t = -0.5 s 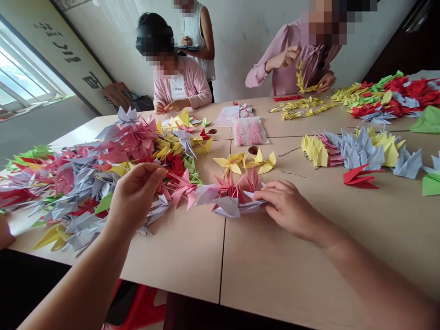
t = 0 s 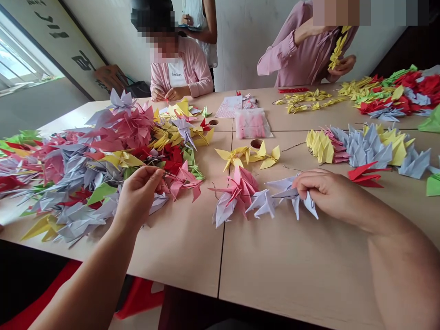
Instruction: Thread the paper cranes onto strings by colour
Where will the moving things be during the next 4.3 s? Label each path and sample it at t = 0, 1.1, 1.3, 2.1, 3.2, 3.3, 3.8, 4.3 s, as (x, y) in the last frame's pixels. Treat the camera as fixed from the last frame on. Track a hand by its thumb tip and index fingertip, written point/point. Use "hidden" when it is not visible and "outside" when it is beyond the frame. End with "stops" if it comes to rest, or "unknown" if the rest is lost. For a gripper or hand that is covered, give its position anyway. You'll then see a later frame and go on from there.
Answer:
string of pale lavender paper cranes: (276, 197) (277, 201) (276, 203) (277, 207) stops
left hand: (163, 173)/(163, 175) (222, 205)/(226, 207) (222, 205)/(222, 210) (213, 199)/(209, 202) (221, 205)/(225, 210) (220, 203)/(223, 208) (225, 207)/(228, 212) (221, 201)/(225, 203)
right hand: (312, 190)/(308, 200) (254, 203)/(251, 210) (252, 204)/(248, 212) (253, 207)/(253, 216) (252, 206)/(249, 212) stops

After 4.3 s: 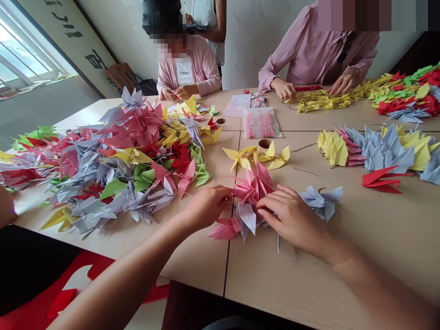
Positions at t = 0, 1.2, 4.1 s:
string of pale lavender paper cranes: (289, 209) (292, 205) (345, 201)
left hand: (228, 200)/(232, 202) (220, 184)/(222, 188) (238, 202)/(245, 192)

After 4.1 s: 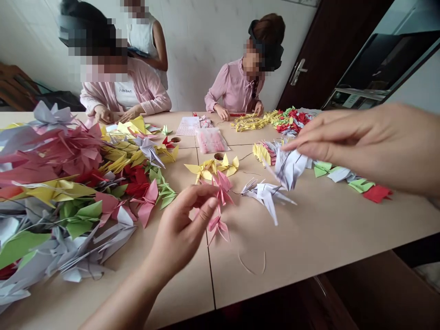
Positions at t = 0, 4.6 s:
string of pink paper cranes: (220, 194) (243, 179)
right hand: (303, 148)/(287, 150) (251, 206)/(229, 179)

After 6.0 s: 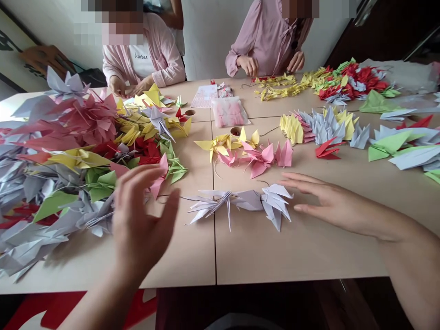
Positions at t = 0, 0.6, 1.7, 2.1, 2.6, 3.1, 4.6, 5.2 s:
string of pale lavender paper cranes: (244, 202) (242, 191) (234, 195) (235, 192) (237, 195) (243, 193) (235, 195) (234, 195)
left hand: (179, 190)/(165, 169) (206, 200)/(208, 185) (179, 180)/(178, 187) (127, 192)/(125, 191) (128, 201)/(116, 192) (224, 208)/(229, 183) (209, 206)/(209, 197) (253, 199)/(249, 193)
right hand: (294, 206)/(276, 183) (259, 189)/(255, 181) (268, 184)/(255, 178) (272, 181)/(269, 181) (273, 182)/(270, 184) (278, 182)/(279, 182) (270, 189)/(264, 188) (270, 182)/(264, 186)

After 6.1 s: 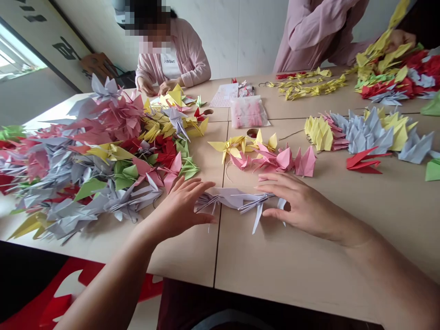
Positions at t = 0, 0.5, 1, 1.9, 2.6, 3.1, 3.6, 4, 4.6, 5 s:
string of pale lavender paper cranes: (237, 200) (239, 197) (240, 191) (244, 191) (255, 189) (249, 194) (247, 201) (243, 201) (237, 210) (232, 207)
left hand: (215, 218)/(214, 185) (207, 204)/(209, 198) (195, 201)/(198, 187) (184, 200)/(200, 185) (235, 191)/(239, 192) (219, 198)/(216, 204) (237, 190)/(231, 182) (243, 190)/(241, 182) (240, 199)/(242, 176) (228, 170)/(226, 177)
right hand: (267, 207)/(257, 188) (275, 192)/(269, 195) (279, 193)/(273, 194) (282, 191)/(276, 192) (283, 191)/(276, 193) (273, 194)/(266, 193) (309, 164)/(306, 165) (274, 192)/(266, 187) (241, 182)/(237, 167) (242, 177)/(239, 173)

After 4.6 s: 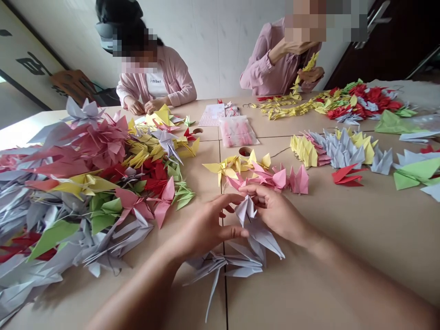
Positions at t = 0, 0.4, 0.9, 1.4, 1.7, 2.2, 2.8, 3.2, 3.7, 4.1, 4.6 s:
string of pale lavender paper cranes: (247, 246) (242, 242) (243, 242) (242, 252) (242, 257) (244, 259) (243, 261) (245, 260) (244, 256) (243, 255) (244, 258)
left hand: (250, 233)/(247, 204) (232, 198)/(229, 206) (239, 215)/(242, 217) (227, 226)/(234, 220) (233, 210)/(235, 202) (225, 204)/(237, 198) (229, 206)/(240, 194) (242, 209)/(239, 211) (243, 203)/(237, 212) (248, 211)/(242, 214) (243, 214)/(238, 216)
right hand: (245, 208)/(238, 191) (246, 203)/(241, 198) (252, 206)/(245, 210) (248, 212)/(242, 217) (254, 210)/(242, 207) (248, 208)/(242, 209) (242, 207)/(247, 212) (243, 212)/(247, 216) (244, 205)/(248, 212) (245, 204)/(245, 208) (245, 219)/(246, 216)

